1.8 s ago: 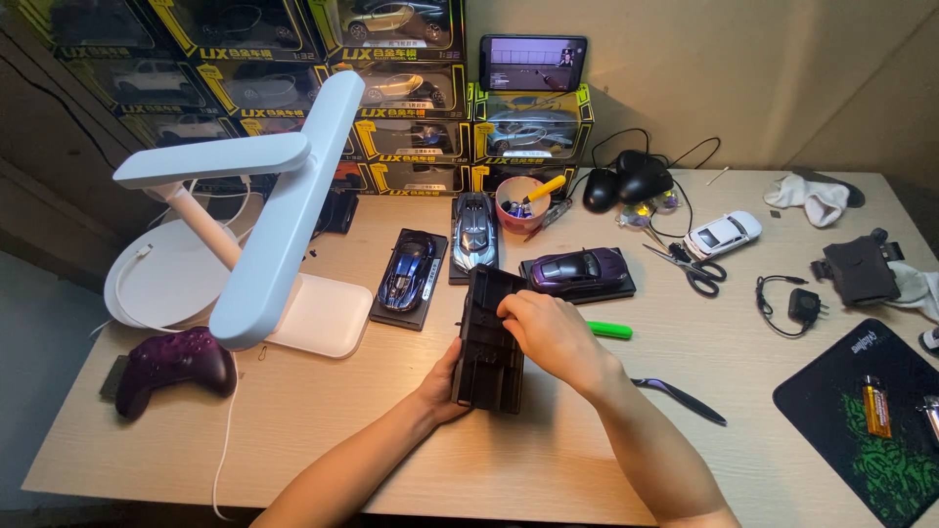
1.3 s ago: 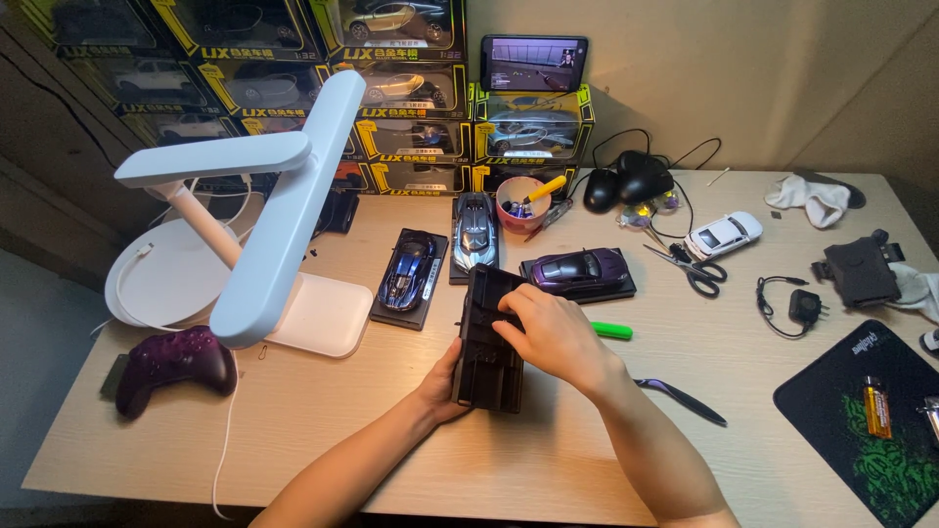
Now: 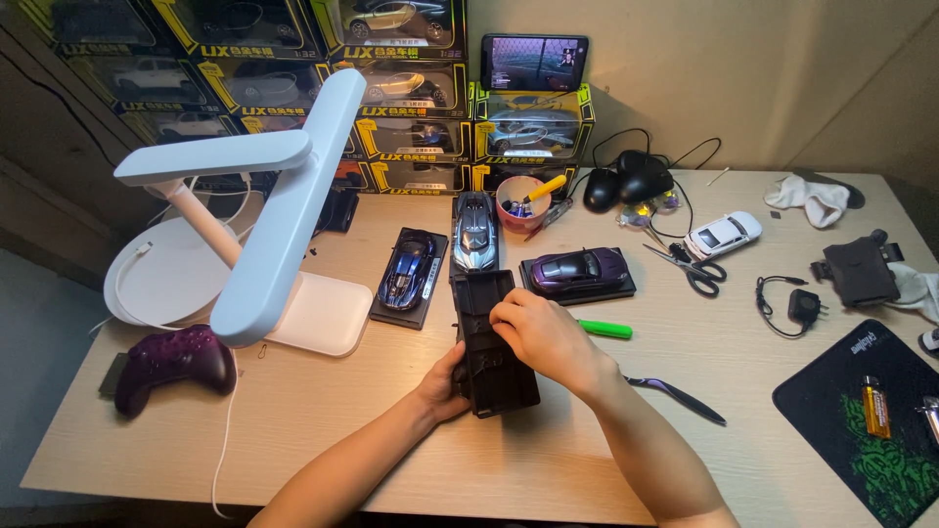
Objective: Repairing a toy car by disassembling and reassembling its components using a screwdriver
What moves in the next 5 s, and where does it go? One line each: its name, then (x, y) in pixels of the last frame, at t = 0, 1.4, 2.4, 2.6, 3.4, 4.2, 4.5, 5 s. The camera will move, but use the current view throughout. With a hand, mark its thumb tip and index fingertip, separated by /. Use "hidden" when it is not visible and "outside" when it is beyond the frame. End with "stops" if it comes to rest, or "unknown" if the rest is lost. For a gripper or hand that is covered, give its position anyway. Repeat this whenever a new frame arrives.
black plastic display base: (494, 343) (494, 344) (487, 337) (487, 337) (461, 320) (451, 333) (459, 340) (477, 342)
black toy car: hidden hidden hidden hidden hidden (424, 323) (432, 325) (456, 322)
small black mounting clip: hidden hidden (561, 351) (557, 357) (541, 340) hidden hidden hidden
left hand: (461, 332)/(497, 344) (465, 340)/(493, 350) (463, 331)/(484, 341) (462, 331)/(485, 342) (441, 315)/(474, 320) (438, 333)/(445, 332) (450, 338)/(455, 338) (485, 352)/(467, 335)
right hand: (495, 325)/(497, 324) (499, 316)/(489, 314) (571, 343)/(557, 354) (565, 349)/(551, 358) (544, 325)/(538, 332) (489, 356)/(489, 348) (508, 359)/(503, 360) (579, 354)/(577, 347)

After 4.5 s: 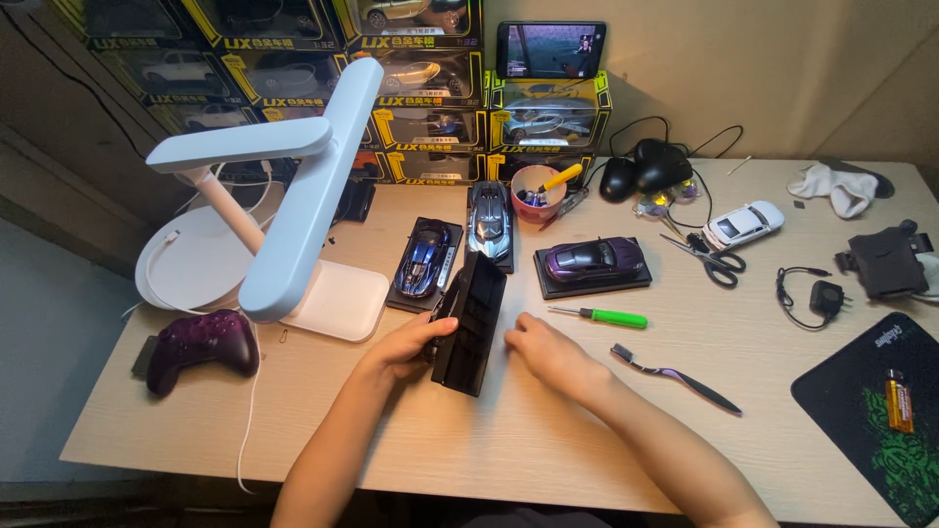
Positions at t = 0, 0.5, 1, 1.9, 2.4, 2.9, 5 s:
black plastic display base: (471, 324) (488, 324) (524, 363) (516, 357) (501, 362) stops
black toy car: (445, 311) (468, 307) (507, 333) (497, 335) (499, 316) (451, 273) (449, 290)
left hand: (462, 324)/(467, 324) (496, 337)/(479, 321) (528, 390)/(482, 329) (497, 391)/(472, 330) (512, 347)/(478, 318) (425, 265)/(471, 271) (422, 283)/(472, 287)
right hand: (520, 347)/(515, 347) (590, 342)/(589, 335) (552, 337)/(512, 336) (518, 391)/(510, 391) (518, 401)/(511, 402) (538, 431)/(521, 417) outside

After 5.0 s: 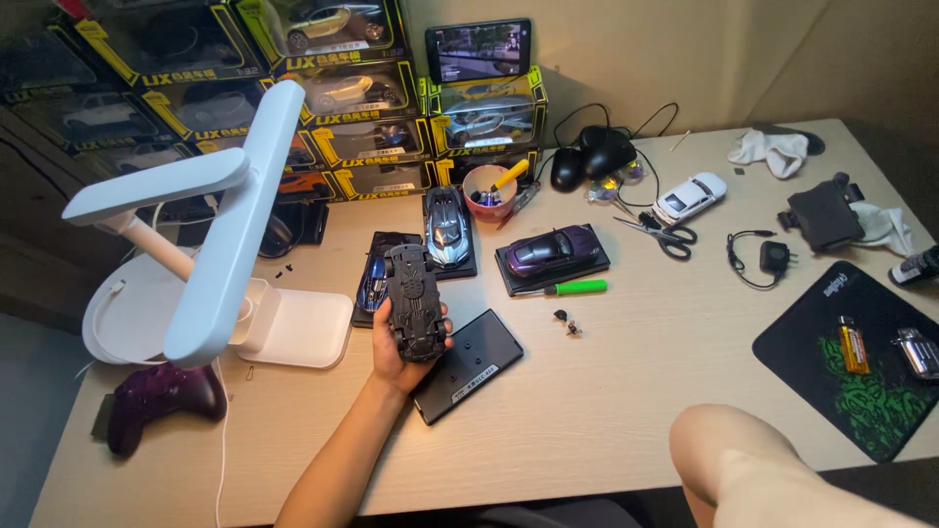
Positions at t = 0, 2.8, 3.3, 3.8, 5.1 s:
black toy car: (414, 302) (458, 326) (456, 324) (449, 318) (412, 302)
silver lighter: (918, 353) hidden hidden (914, 335) (880, 347)
left hand: (385, 299)/(437, 296) (470, 355)/(440, 314) (469, 357)/(440, 314) (464, 337)/(441, 312) (385, 296)/(432, 295)

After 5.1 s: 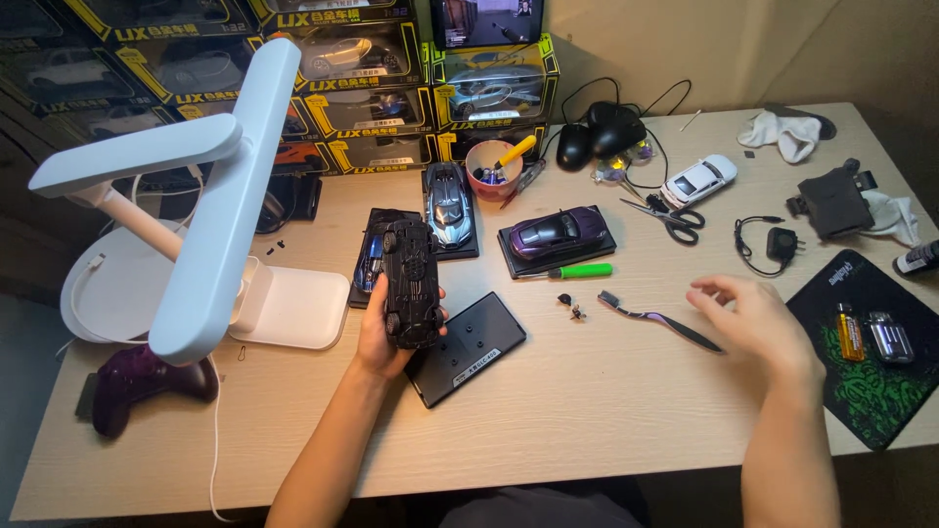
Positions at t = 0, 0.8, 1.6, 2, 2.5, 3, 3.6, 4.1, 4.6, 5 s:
black toy car: (411, 283) (417, 285) (352, 268) (331, 269) (340, 265) (358, 266) (408, 282) (442, 294) stops
green-handled screwdriver: (574, 271) (574, 271) (574, 271) (574, 271) (574, 271) (574, 271) (579, 264) (511, 255) (478, 272) (477, 273)
left hand: (383, 276)/(432, 276) (391, 278)/(438, 279) (319, 268)/(371, 248) (289, 268)/(353, 253) (302, 262)/(365, 254) (323, 264)/(378, 258) (380, 276)/(430, 279) (414, 288)/(464, 291) stops
right hand: (693, 295)/(692, 292) (706, 302)/(703, 293) (755, 285)/(760, 269) (635, 164)/(628, 159) (683, 220)/(690, 212) (586, 254)/(600, 218) (606, 263)/(606, 265) (530, 250)/(526, 239) (493, 261)/(493, 254) (489, 265)/(490, 257)

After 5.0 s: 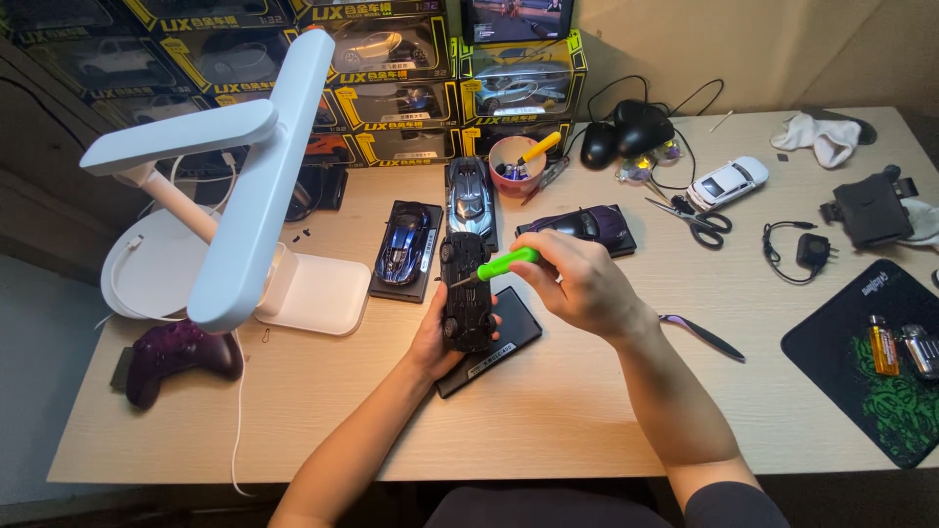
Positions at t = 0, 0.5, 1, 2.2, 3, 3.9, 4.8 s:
green-handled screwdriver: (499, 265) (503, 264) (499, 264) (514, 279) stops
left hand: (440, 283)/(487, 292) (448, 285)/(491, 292) (444, 282)/(489, 290) (464, 287)/(496, 293) stops
right hand: (511, 257)/(512, 250) (514, 251)/(518, 248) (514, 254)/(513, 248) (526, 277)/(532, 257) (526, 289)/(530, 263) (536, 279)/(528, 245) (522, 303)/(519, 234)

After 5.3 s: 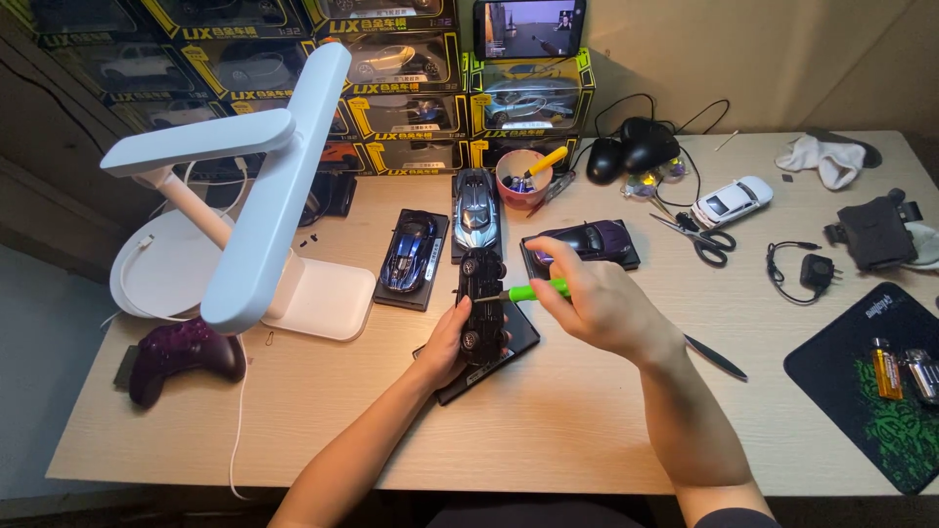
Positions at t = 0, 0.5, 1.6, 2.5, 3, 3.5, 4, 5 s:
black toy car: (481, 307) (480, 305) (482, 304) (482, 305) (482, 307) (483, 308) (478, 305) (455, 291)
green-handled screwdriver: (527, 292) (525, 290) (523, 287) (532, 270) (493, 304) (493, 305) (532, 288) (524, 322)
left hand: (472, 298)/(495, 305) (469, 294)/(497, 304) (467, 294)/(495, 303) (471, 303)/(498, 303) (473, 299)/(495, 294) (475, 301)/(497, 300) (470, 297)/(494, 294) (454, 281)/(465, 291)
right hand: (540, 284)/(532, 245) (536, 283)/(532, 232) (534, 280)/(537, 242) (518, 281)/(514, 269) (482, 304)/(490, 302) (480, 310)/(498, 309) (529, 295)/(543, 302) (534, 333)/(538, 326)

